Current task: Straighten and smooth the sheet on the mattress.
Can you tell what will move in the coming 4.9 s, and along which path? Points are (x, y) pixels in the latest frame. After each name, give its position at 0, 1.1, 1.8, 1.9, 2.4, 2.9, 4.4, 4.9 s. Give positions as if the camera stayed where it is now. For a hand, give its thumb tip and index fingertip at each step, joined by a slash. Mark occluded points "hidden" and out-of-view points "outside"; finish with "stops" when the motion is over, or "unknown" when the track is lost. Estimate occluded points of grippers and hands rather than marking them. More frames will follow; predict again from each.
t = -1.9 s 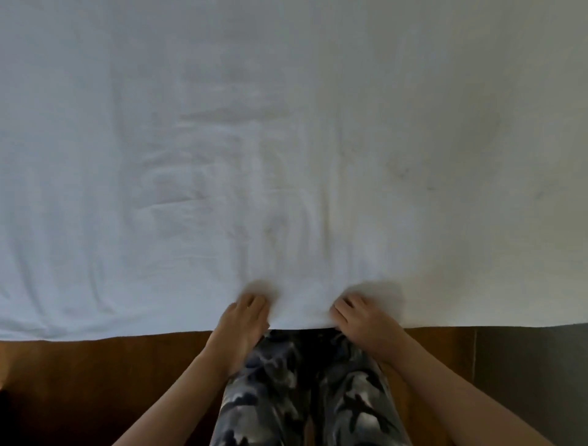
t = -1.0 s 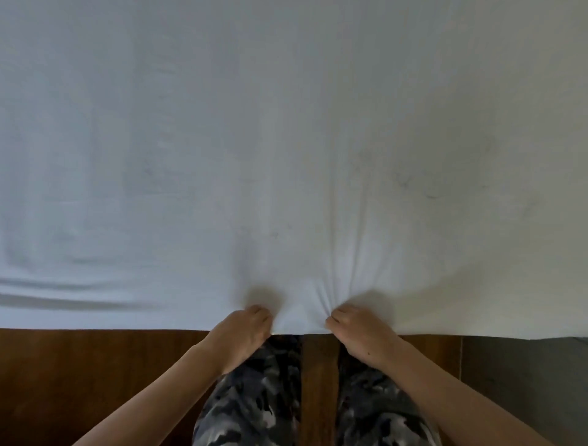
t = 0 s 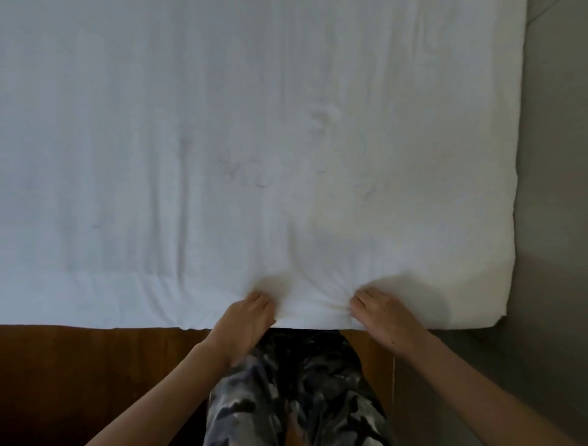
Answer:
white bed sheet: (257, 161) (283, 179) (298, 166) (301, 167) (297, 161) (309, 175) (146, 45) (146, 45)
left hand: (272, 317)/(262, 324) (336, 325)/(329, 305) (390, 306)/(386, 302) (406, 295)/(395, 296) (418, 287)/(409, 290) (448, 302)/(461, 272) outside outside
right hand: (359, 322)/(360, 315) (392, 290)/(404, 267) (469, 311)/(460, 289) (460, 285)/(448, 277) (446, 230)/(453, 237) (457, 185)/(480, 163) outside outside

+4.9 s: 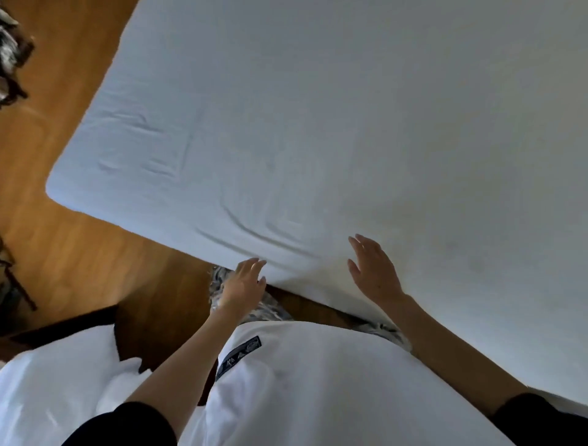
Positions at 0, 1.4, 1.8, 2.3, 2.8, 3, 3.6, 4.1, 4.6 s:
white bed sheet: (354, 147) (253, 175) (186, 143) (182, 147) (150, 147) (135, 146) (135, 144) (155, 145) (142, 143)
left hand: (262, 275)/(262, 258) (224, 254)/(235, 244) (159, 176)/(164, 162) (92, 184)/(99, 174) (72, 192)/(82, 182) (60, 186)/(66, 175) (52, 185)/(45, 175) (47, 187)/(45, 177) (83, 155)/(84, 153)
right hand: (352, 261)/(353, 240) (242, 262)/(246, 246) (168, 178)/(179, 167) (97, 211)/(108, 193) (65, 197)/(87, 188) (61, 197)/(76, 188) (63, 187)/(69, 190) (72, 197)/(71, 193) (85, 167)/(97, 165)

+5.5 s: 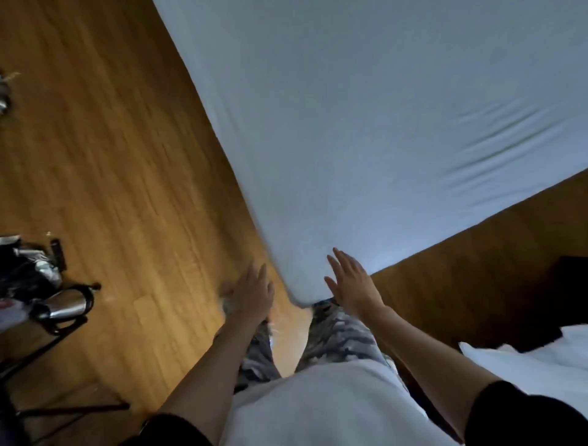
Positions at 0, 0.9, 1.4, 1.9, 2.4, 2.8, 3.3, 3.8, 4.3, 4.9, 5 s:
left hand: (270, 277)/(262, 258) (68, 171)/(76, 159) (2, 20)/(10, 20) outside outside outside outside outside outside outside outside
right hand: (323, 274)/(329, 254) (177, 178)/(197, 168) outside outside outside outside outside outside outside outside outside

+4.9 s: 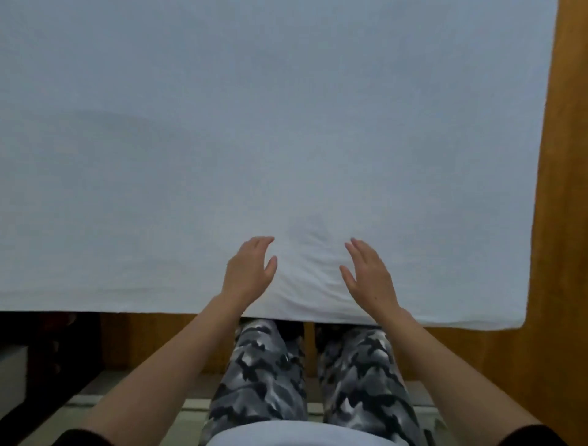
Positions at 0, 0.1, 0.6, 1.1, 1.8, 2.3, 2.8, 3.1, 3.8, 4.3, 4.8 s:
white bed sheet: (271, 152) (271, 152) (315, 207) (325, 163) (342, 130) (330, 190) (328, 205) (347, 218) (371, 208) (218, 89) (218, 89)
left hand: (273, 255)/(270, 236) (282, 229)/(279, 210) (305, 285)/(307, 261) (304, 183)/(300, 163) (349, 139)/(348, 115) (332, 263)/(330, 239) (327, 295)/(328, 269) (378, 259)/(376, 233) (422, 335)/(429, 307) (331, 436)/(323, 395) outside
right hand: (343, 265)/(348, 245) (333, 235)/(339, 214) (314, 294)/(311, 272) (355, 185)/(355, 165) (352, 142)/(357, 119) (332, 269)/(332, 246) (332, 293)/(333, 270) (396, 240)/(409, 220) (436, 327)/(443, 307) outside/(459, 423) outside

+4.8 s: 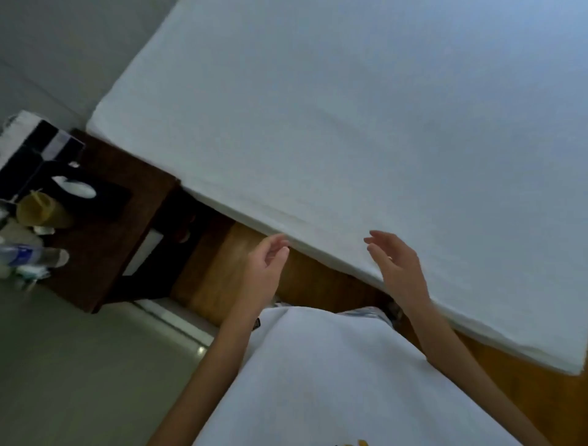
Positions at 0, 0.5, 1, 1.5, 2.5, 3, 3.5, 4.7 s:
white bed sheet: (377, 138) (377, 138) (377, 138) (377, 138) (204, 102) (201, 106) (216, 133) (483, 177)
left hand: (285, 247)/(288, 234) (198, 181)/(203, 173) (208, 60)/(212, 51) (226, 76)/(231, 78) (154, 83)/(145, 71) (139, 89)/(127, 80) (210, 162)/(211, 150) (223, 198)/(231, 202)
right hand: (369, 245)/(366, 234) (291, 185)/(288, 175) (286, 66)/(286, 58) (273, 99)/(278, 99) (160, 97)/(169, 86) (137, 108)/(143, 96) (213, 169)/(217, 156) (253, 303)/(264, 302)

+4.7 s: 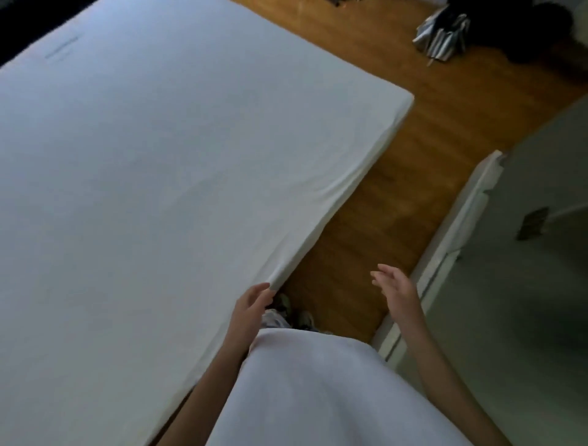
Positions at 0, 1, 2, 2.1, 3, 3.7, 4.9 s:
left hand: (271, 291)/(274, 285) (414, 159)/(414, 162) outside outside outside outside outside
right hand: (375, 272)/(373, 265) (491, 198)/(489, 197) outside outside outside outside outside

